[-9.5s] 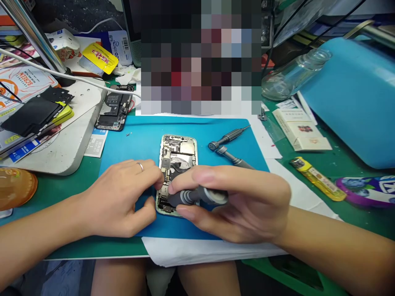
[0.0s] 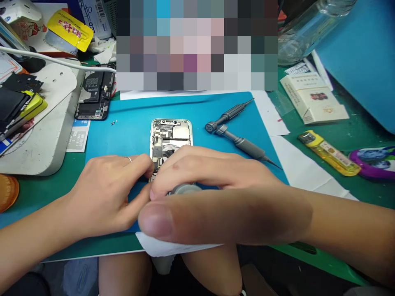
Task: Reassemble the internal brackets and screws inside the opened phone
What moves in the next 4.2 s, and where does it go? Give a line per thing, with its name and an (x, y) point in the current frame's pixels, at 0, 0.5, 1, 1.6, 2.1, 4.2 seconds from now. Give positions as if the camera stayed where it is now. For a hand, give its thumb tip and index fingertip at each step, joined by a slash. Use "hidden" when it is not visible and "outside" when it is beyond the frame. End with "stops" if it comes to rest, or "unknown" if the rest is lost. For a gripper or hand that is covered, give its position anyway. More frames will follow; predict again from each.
left hand: (149, 181)/(148, 183) (148, 179)/(146, 171) (160, 177)/(156, 157) (154, 181)/(143, 151) (178, 209)/(142, 173) unknown

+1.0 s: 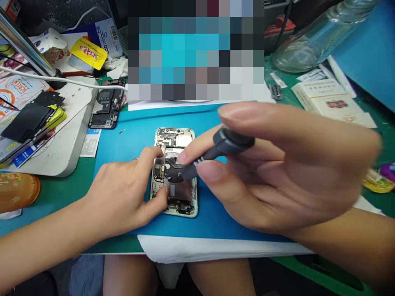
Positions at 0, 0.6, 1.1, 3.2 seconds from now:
left hand: (164, 183)/(160, 164) (158, 187)/(149, 157) (181, 215)/(146, 178) unknown

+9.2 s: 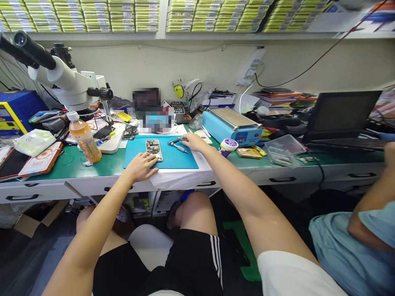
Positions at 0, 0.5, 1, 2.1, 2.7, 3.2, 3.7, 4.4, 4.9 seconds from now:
gray precision screwdriver with silver rings: (180, 148) (180, 148) (182, 145) (182, 135) (174, 131) (174, 133) stops
right hand: (177, 140)/(178, 135) (177, 145)/(177, 141) (175, 148)/(175, 143) (179, 136)/(180, 126) (172, 136)/(172, 123) (171, 139)/(170, 125) (171, 140)/(168, 126) (172, 137)/(172, 125) (173, 136)/(174, 126)

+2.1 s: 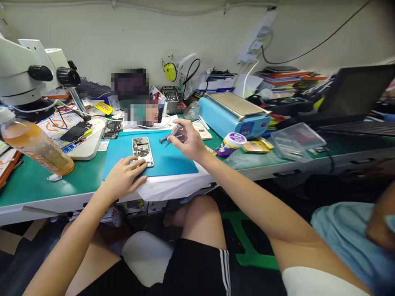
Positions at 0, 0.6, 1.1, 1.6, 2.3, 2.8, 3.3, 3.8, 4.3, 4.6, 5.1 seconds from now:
gray precision screwdriver with silver rings: (173, 134) (163, 128) (163, 132) stops
left hand: (147, 178)/(150, 166) (150, 176)/(153, 161) (155, 175)/(155, 163) (155, 176)/(155, 164) (148, 176)/(153, 167) (155, 159)/(154, 154) (152, 157)/(151, 151) (153, 156)/(155, 151) (154, 157)/(157, 154) stops
right hand: (170, 136)/(171, 122) (161, 135)/(160, 120) (161, 140)/(157, 122) (160, 141)/(155, 123) (161, 138)/(160, 122) (162, 137)/(163, 124) (163, 138)/(165, 120) stops

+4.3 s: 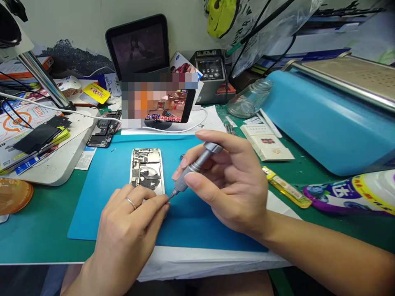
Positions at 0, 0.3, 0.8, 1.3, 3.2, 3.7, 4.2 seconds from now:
gray precision screwdriver with silver rings: (192, 169) (192, 169) (191, 170) (190, 171) (166, 182) (146, 188) (159, 185)
left hand: (162, 203)/(170, 201) (163, 204)/(169, 203) (163, 202)/(169, 203) (162, 203)/(168, 203) (174, 258)/(161, 218) (174, 263)/(158, 217) (173, 255)/(159, 219)
right hand: (183, 179)/(196, 138) (184, 177)/(198, 137) (184, 178)/(198, 137) (184, 179)/(196, 142) (170, 193)/(157, 155) (159, 196)/(138, 174) (165, 196)/(146, 181)

